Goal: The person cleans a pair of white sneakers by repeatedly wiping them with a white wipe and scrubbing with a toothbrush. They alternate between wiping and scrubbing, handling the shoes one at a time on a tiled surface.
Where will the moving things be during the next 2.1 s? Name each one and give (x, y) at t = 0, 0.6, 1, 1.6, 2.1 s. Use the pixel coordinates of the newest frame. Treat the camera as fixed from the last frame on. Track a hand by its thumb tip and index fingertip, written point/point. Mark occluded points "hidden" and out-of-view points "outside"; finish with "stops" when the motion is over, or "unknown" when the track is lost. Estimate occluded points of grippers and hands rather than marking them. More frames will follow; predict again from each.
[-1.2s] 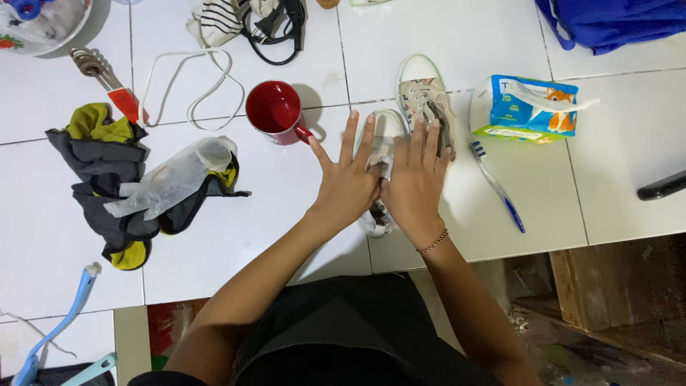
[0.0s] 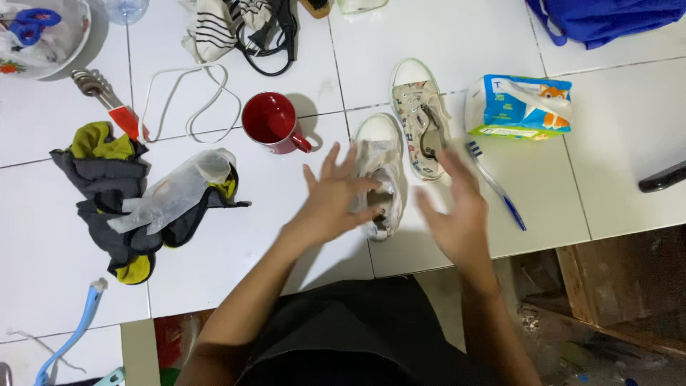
blue and white toothbrush: (497, 188) (497, 188) (498, 182) (414, 175) (316, 127)
left hand: (378, 220)/(379, 195) (349, 181)/(362, 173) (336, 196)/(337, 181) (298, 152)/(236, 103) (302, 152)/(256, 103)
right hand: (416, 199)/(441, 159) (397, 211)/(387, 199) (498, 204)/(510, 184) (408, 176)/(407, 164) (327, 140)/(329, 136)

